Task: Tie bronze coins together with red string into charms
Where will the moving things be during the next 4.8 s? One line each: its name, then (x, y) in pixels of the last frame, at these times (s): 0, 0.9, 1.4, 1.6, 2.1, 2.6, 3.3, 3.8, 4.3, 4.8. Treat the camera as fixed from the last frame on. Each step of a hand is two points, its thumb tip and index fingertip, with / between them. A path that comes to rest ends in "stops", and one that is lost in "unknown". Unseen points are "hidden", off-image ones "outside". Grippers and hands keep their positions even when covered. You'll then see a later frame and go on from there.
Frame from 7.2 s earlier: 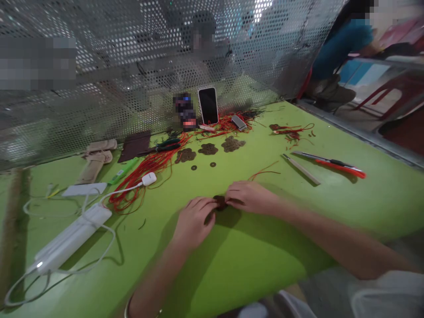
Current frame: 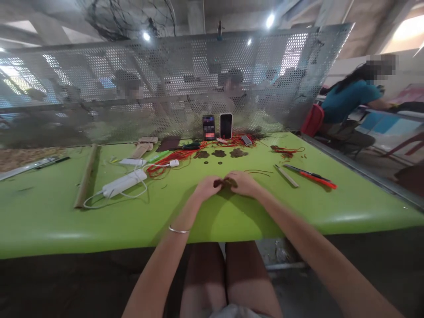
right hand: (232, 185)/(225, 181) (235, 175)/(231, 174) (229, 181)/(226, 178) (229, 182)/(227, 182) (229, 182)/(226, 183) (227, 184)/(227, 183) (228, 184)/(228, 183) (227, 180)/(224, 183) (226, 181)/(224, 181) (232, 180)/(231, 179)

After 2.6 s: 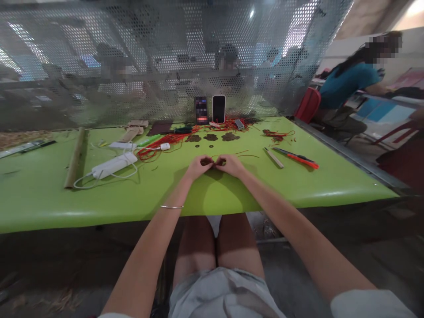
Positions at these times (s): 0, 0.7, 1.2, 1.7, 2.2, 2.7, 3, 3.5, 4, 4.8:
right hand: (215, 167)/(215, 166) (216, 167)/(216, 166) (216, 163)/(214, 166) (215, 164)/(213, 164) (221, 163)/(220, 163) (226, 160)/(229, 160) (226, 158)/(228, 157) (226, 154)/(227, 153) (228, 152)/(229, 149) (229, 159)/(229, 157)

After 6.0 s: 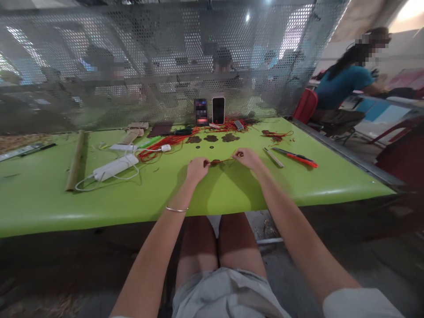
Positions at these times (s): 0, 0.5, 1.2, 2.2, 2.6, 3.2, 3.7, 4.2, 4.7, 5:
left hand: (209, 164)/(210, 165) (210, 167)/(210, 163) (212, 166)/(211, 167) (220, 163)/(222, 166) (211, 153)/(216, 158) (212, 153)/(215, 161) (214, 156)/(216, 162) (216, 155)/(221, 159) (212, 154)/(218, 159) (210, 156)/(214, 163)
right hand: (232, 155)/(233, 158) (225, 162)/(225, 160) (218, 164)/(219, 163) (219, 150)/(216, 144) (219, 158)/(218, 152) (217, 161)/(215, 158) (214, 165)/(215, 158) (220, 161)/(217, 156) (231, 152)/(229, 149) (230, 151)/(232, 151)

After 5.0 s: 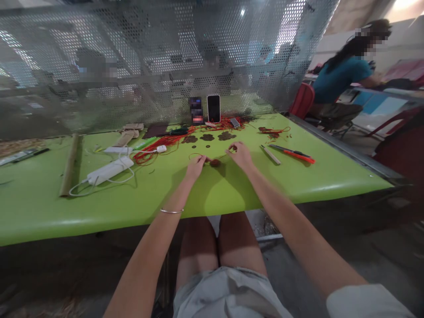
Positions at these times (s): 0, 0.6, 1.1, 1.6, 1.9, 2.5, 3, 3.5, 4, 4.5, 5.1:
left hand: (206, 156)/(211, 162) (205, 156)/(201, 167) (206, 161)/(203, 170) (215, 168)/(216, 162) (216, 167)/(213, 163) (212, 167)/(211, 168) (213, 166)/(211, 164) (210, 166)/(210, 166) (210, 164)/(210, 165) (213, 166)/(213, 164) (213, 164)/(215, 164)
right hand: (226, 150)/(229, 150) (230, 155)/(235, 159) (232, 152)/(236, 158) (217, 167)/(220, 164) (218, 166)/(215, 166) (217, 165)/(216, 164) (217, 166)/(216, 163) (220, 164)/(218, 164) stops

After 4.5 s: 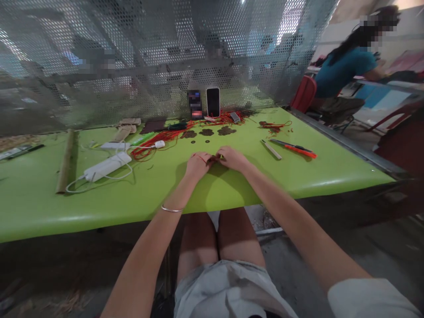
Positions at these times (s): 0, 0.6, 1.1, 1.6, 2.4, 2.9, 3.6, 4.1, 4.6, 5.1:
bronze coin cluster with red string: (214, 158) (215, 159) (216, 159) (215, 159) (215, 159) (216, 160) (220, 154) (227, 146) (221, 146) (217, 149)
left hand: (213, 161)/(213, 160) (213, 159)/(215, 160) (213, 160)/(213, 162) (209, 166)/(214, 163) (211, 162)/(213, 163) (213, 158)/(216, 159) (208, 148)/(211, 148) (185, 146)/(185, 148) (218, 145)/(219, 142) (213, 149)/(213, 152)
right hand: (218, 159)/(217, 160) (220, 158)/(219, 159) (219, 159)/(217, 160) (221, 159)/(216, 161) (218, 161)/(214, 161) (215, 159)/(212, 155) (217, 150)/(216, 147) (223, 143)/(223, 140) (218, 146)/(218, 142) (214, 144)/(210, 145)

